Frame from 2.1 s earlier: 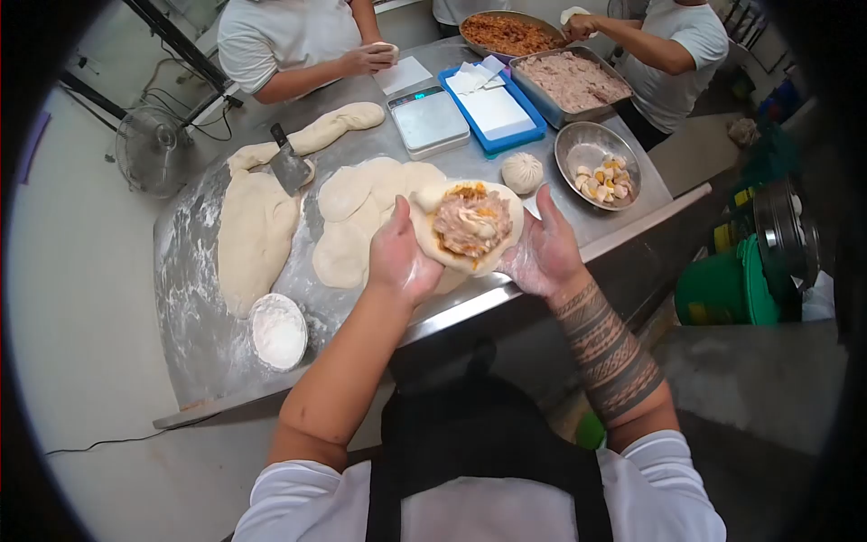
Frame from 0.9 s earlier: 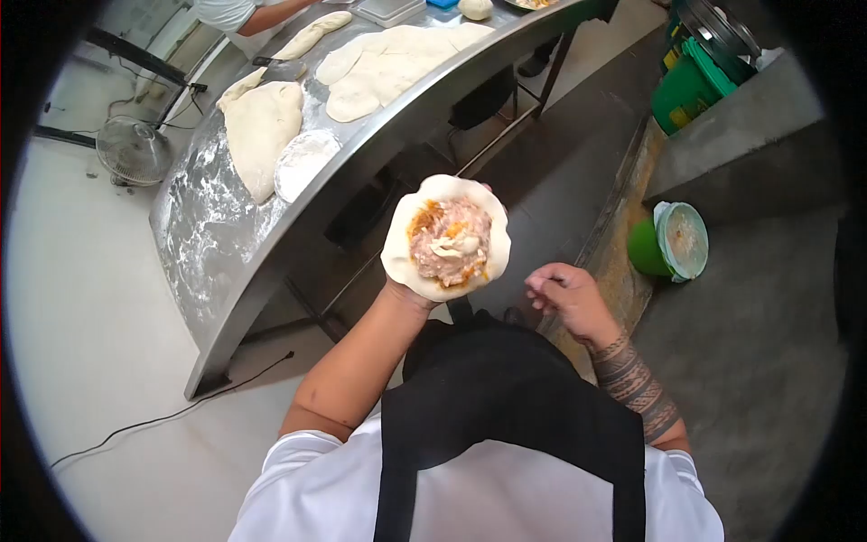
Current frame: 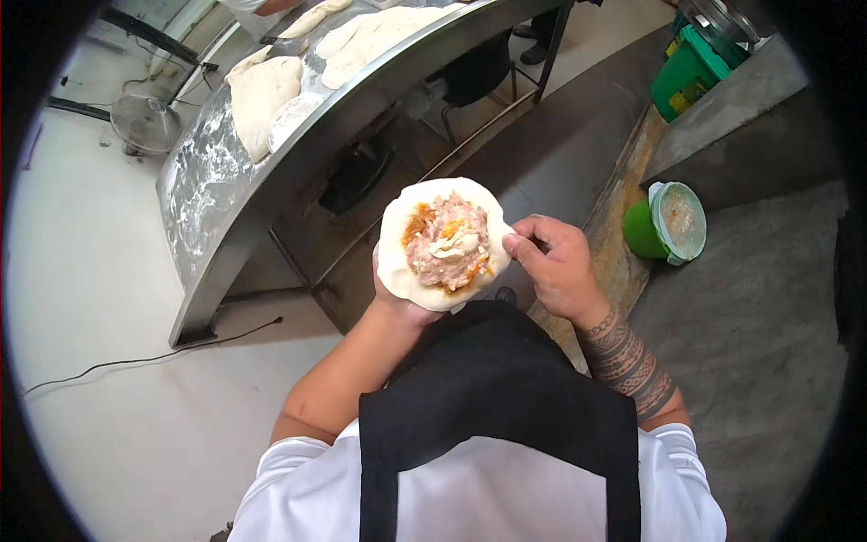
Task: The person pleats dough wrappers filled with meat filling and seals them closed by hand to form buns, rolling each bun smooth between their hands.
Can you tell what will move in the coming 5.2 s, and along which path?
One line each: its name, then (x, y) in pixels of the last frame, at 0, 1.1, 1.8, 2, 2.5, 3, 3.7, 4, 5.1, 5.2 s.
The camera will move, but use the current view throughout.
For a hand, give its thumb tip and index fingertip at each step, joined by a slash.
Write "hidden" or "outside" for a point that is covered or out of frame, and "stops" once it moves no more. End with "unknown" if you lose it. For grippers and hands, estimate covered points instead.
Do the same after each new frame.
meat-filled dough bun: (444, 244) (430, 237) (432, 242) (424, 233) (419, 249) (427, 255) (426, 255) (422, 254) (427, 244) (425, 235)
left hand: (405, 214)/(454, 197) (388, 208)/(437, 194) (389, 197)/(444, 194) (376, 202)/(428, 193) (368, 233)/(417, 210) (379, 232)/(429, 216) (382, 234)/(425, 218) (380, 229)/(426, 217) (389, 209)/(438, 202) (386, 215)/(431, 201)
right hand: (509, 241)/(509, 245) (486, 218)/(487, 229) (486, 213)/(490, 225) (483, 215)/(485, 228) (474, 226)/(476, 235) (479, 236)/(484, 244) (469, 226)/(479, 239) (464, 223)/(472, 236) (464, 219)/(476, 230) (463, 215)/(473, 227)

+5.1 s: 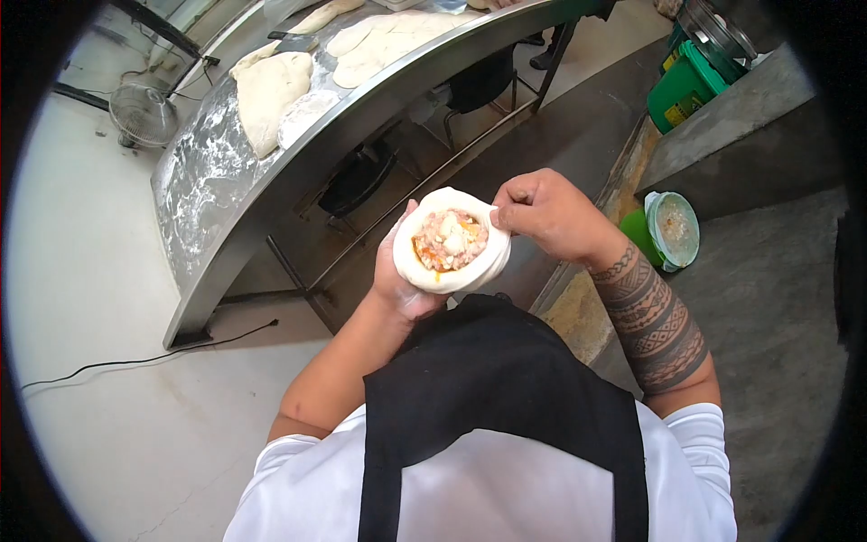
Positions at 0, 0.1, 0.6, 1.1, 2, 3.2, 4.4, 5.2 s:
meat-filled dough bun: (451, 241) (449, 233) (449, 242) (452, 235) (454, 231) (458, 234) (457, 217) (435, 197)
left hand: (412, 206)/(460, 201) (408, 212)/(453, 200) (405, 211)/(457, 204) (403, 209)/(456, 198) (407, 200)/(460, 194) (462, 216)/(468, 198) (455, 199)/(469, 180) (375, 151)/(447, 157)
right hand: (492, 217)/(502, 228) (490, 214)/(498, 226) (489, 222)/(497, 232) (490, 215)/(501, 223) (492, 211)/(504, 215) (488, 207)/(499, 204) (480, 196)/(492, 199) (468, 177)/(480, 182)

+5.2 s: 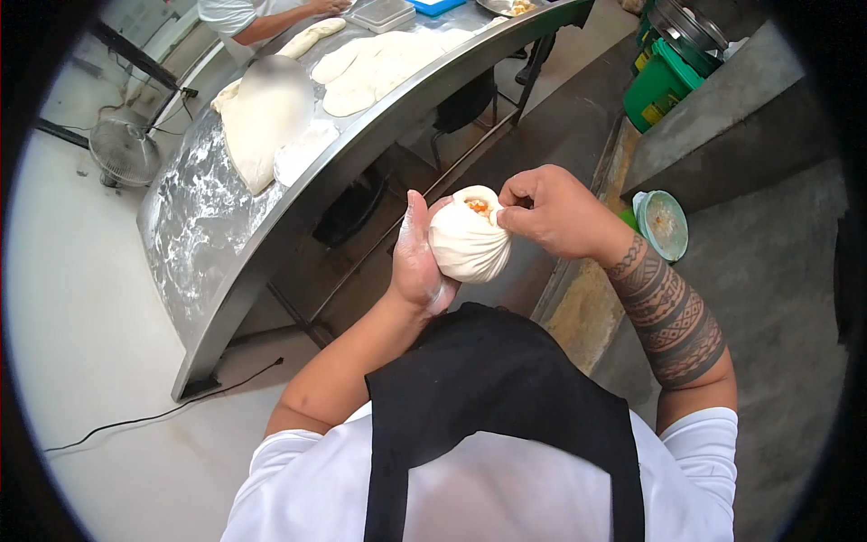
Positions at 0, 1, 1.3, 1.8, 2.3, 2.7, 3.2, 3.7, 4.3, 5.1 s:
meat-filled dough bun: (470, 236) (439, 245) (436, 250) (454, 242) (535, 201) (575, 183) (603, 169) (618, 164) (541, 189) (413, 231)
left hand: (405, 192)/(475, 194) (384, 199)/(448, 202) (386, 197)/(447, 205) (404, 189)/(463, 198) (488, 151)/(540, 166) (534, 135)/(560, 147) (542, 125)/(594, 137) (541, 111)/(610, 125) (455, 127)/(565, 144) (336, 190)/(436, 172)
right hand: (505, 216)/(512, 218) (471, 229)/(483, 228) (469, 227)/(480, 228) (488, 218)/(498, 218) (564, 182)/(564, 186) (598, 164)/(596, 168) (632, 146)/(631, 139) (653, 148)/(651, 134) (589, 194)/(596, 167) (450, 229)/(455, 207)

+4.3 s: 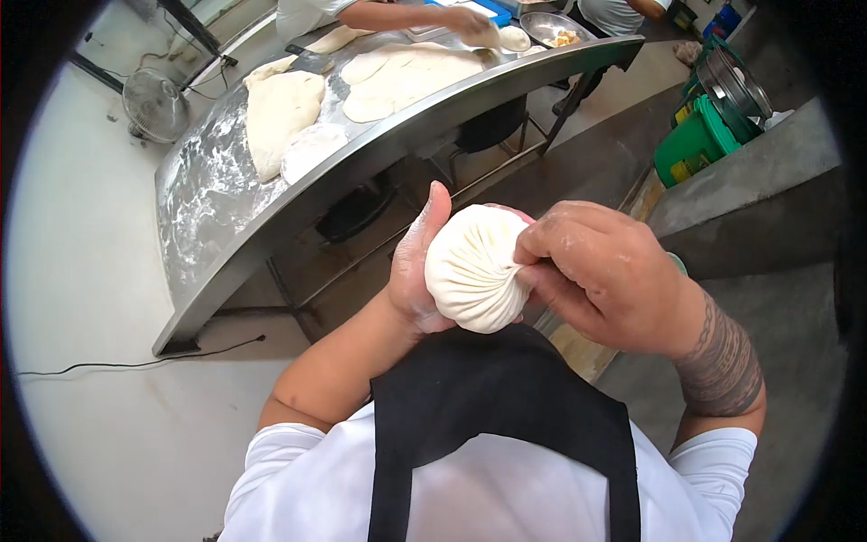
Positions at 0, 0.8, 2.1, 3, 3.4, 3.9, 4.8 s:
meat-filled dough bun: (478, 267) (350, 281) (510, 223) (556, 218) (583, 226) (595, 227) (599, 228)
left hand: (419, 179)/(527, 217) (300, 223)/(389, 224) (425, 186)/(504, 168) (485, 186)/(552, 171) (508, 193)/(567, 178) (528, 195)/(578, 181) (618, 274)/(569, 162)
right hand: (524, 284)/(532, 261) (372, 293)/(379, 275) (549, 249)/(547, 225) (623, 219)/(625, 183) (620, 240)/(616, 218) (624, 236)/(631, 219) (627, 200)/(585, 199)

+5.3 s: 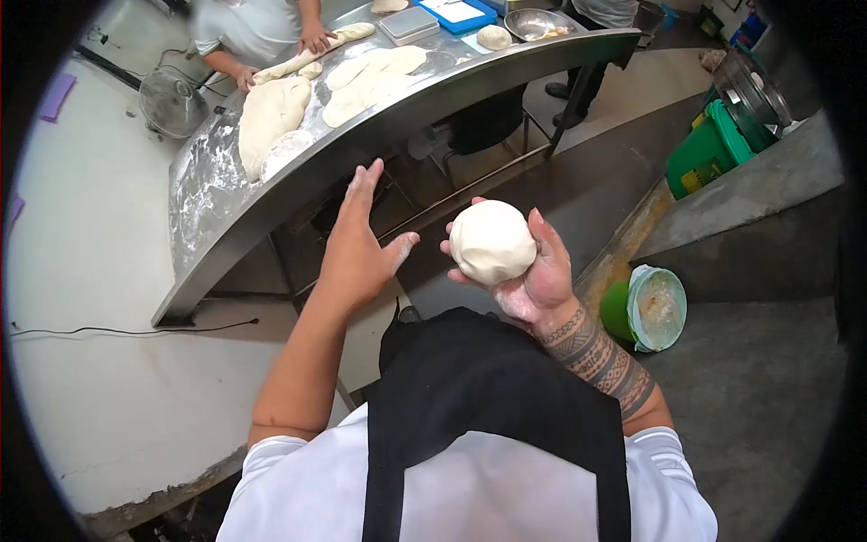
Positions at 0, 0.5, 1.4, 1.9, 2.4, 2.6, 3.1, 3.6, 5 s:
meat-filled dough bun: (492, 243) (511, 234) (515, 135) (507, 177) (507, 165) (507, 161) (513, 155) (498, 57) (466, 51)
meat-filled dough wrapper: hidden (465, 59) (465, 59) (465, 59) (465, 59) (465, 59) (465, 59) (465, 59) (484, 87)
left hand: (412, 241)/(379, 162) (434, 239)/(419, 198) (452, 148)/(458, 131) (456, 193)/(459, 176) (457, 169)/(462, 154) (459, 167)/(463, 152) (465, 165)/(468, 150) (437, 105)/(440, 91) (464, 65)/(471, 81)
right hand: (542, 204)/(475, 204) (557, 197)/(492, 192) (539, 86)/(499, 94) (528, 132)/(491, 138) (527, 119)/(492, 127) (527, 115)/(492, 123) (534, 108)/(498, 116) (498, 24)/(483, 27) (497, 73)/(503, 73)

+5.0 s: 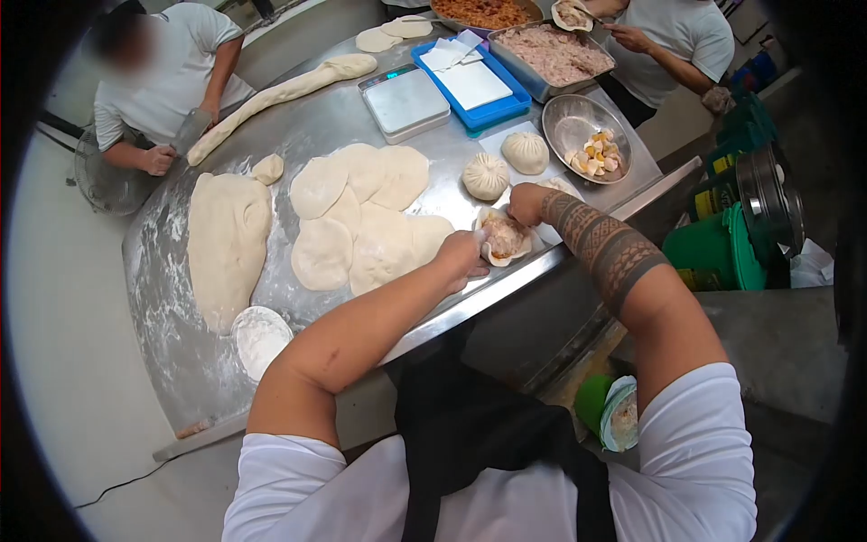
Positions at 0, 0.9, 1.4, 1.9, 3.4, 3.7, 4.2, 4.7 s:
meat-filled dough wrapper: (503, 237) (445, 263) (430, 471) (393, 536) outside outside outside outside
left hand: (488, 227)/(490, 240) (396, 237)/(463, 220) (384, 458)/(437, 452) (352, 536)/(399, 526) (272, 535)/(305, 536) outside outside (285, 534)/outside
right hand: (524, 219)/(530, 217) (589, 192)/(565, 195) (505, 488)/(501, 484) outside outside outside stops

